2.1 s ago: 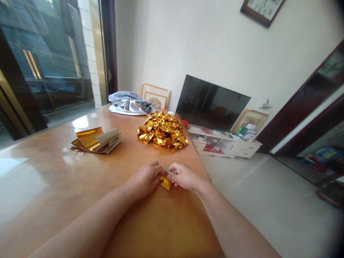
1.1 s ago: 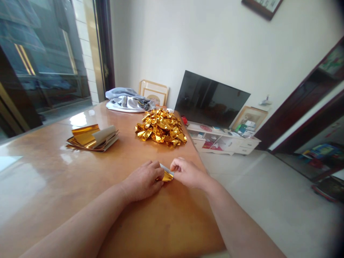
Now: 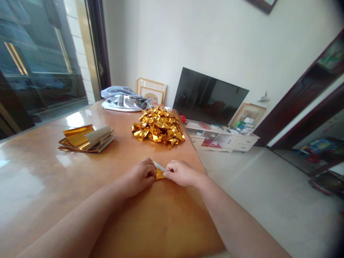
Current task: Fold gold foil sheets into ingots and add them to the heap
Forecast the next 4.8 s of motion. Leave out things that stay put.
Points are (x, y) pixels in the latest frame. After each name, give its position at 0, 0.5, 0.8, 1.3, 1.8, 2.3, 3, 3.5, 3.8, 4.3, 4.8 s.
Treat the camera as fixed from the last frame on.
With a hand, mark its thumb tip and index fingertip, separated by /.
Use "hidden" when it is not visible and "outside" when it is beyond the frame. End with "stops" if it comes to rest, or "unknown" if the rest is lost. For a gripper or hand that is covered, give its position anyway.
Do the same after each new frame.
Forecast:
left hand: (153, 177)/(154, 181) (153, 176)/(161, 177) (154, 177)/(163, 179) (154, 176)/(159, 176) (154, 176)/(158, 177) (157, 176)/(164, 180) (154, 176)/(156, 180) (153, 176)/(155, 179) (152, 175)/(155, 179) (155, 177)/(157, 177) (157, 177)/(162, 179)
right hand: (165, 175)/(170, 179) (164, 175)/(169, 178) (166, 175)/(170, 178) (170, 175)/(172, 179) (170, 176)/(172, 179) (171, 177)/(171, 180) (165, 178)/(167, 179) (165, 173)/(169, 178) (166, 173)/(168, 177) (165, 174)/(169, 177) (175, 176)/(172, 178)

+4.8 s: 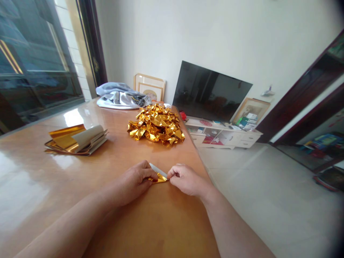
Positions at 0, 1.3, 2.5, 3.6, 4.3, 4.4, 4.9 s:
left hand: (153, 182)/(159, 183) (153, 180)/(156, 185) (145, 182)/(156, 187) stops
right hand: (173, 180)/(170, 182) (165, 182)/(163, 186) (154, 182)/(159, 179) unknown

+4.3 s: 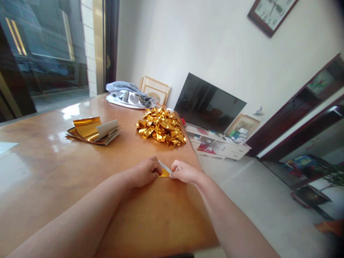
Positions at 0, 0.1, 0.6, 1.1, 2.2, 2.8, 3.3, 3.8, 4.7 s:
left hand: (157, 175)/(161, 178) (157, 175)/(161, 178) (156, 174)/(161, 178) (156, 174)/(160, 178) (158, 173)/(163, 173) (157, 172)/(157, 167) (158, 173)/(162, 169) (158, 173)/(159, 163) (161, 161)/(159, 157)
right hand: (172, 178)/(172, 173) (172, 178)/(172, 174) (174, 177)/(174, 174) (176, 172)/(175, 172) (170, 172)/(168, 173) (169, 173)/(168, 176) (169, 170)/(167, 173) (167, 171)/(168, 172) (165, 169)/(166, 168)

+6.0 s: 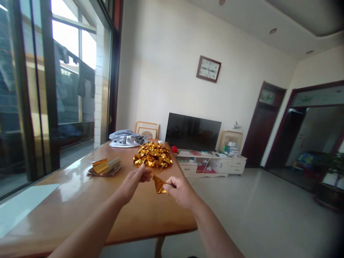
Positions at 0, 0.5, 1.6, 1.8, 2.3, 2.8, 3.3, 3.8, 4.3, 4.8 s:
folded gold foil sheet: (159, 185) (142, 240) (138, 229) (138, 232) (143, 237) (145, 241) (144, 235) (147, 242) (147, 257) (149, 226)
left hand: (146, 169)/(152, 175) (145, 235)/(147, 233) (135, 225)/(140, 224) (136, 227)/(142, 231) (134, 233)/(131, 243) (129, 230)/(130, 247) (129, 222)/(134, 226) (141, 238)/(140, 245) (151, 243)/(149, 249) (145, 225)/(146, 226)
right hand: (165, 187)/(167, 191) (153, 239)/(155, 244) (152, 230)/(153, 238) (156, 228)/(153, 242) (164, 229)/(163, 242) (166, 233)/(165, 244) (163, 226)/(165, 240) (163, 230)/(164, 238) (160, 233)/(162, 242) (160, 226)/(155, 223)

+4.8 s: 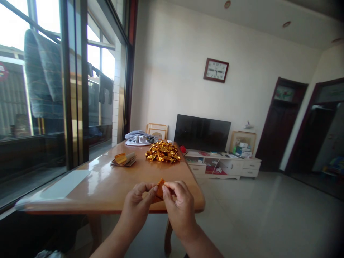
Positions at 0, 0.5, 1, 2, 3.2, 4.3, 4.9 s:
folded gold foil sheet: (160, 190) (161, 187) (161, 188) (161, 189) (163, 190) (165, 195) (164, 203)
left hand: (158, 189)/(158, 192) (159, 191)/(159, 191) (160, 192)/(160, 192) (158, 191)/(158, 190) (162, 193)/(162, 193) (163, 193)/(161, 195) (163, 193)/(163, 198)

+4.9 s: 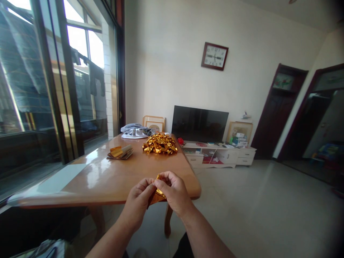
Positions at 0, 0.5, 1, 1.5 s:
right hand: (157, 181)/(159, 180) (165, 179)/(165, 182) (163, 181)/(162, 181) (162, 183)/(162, 186)

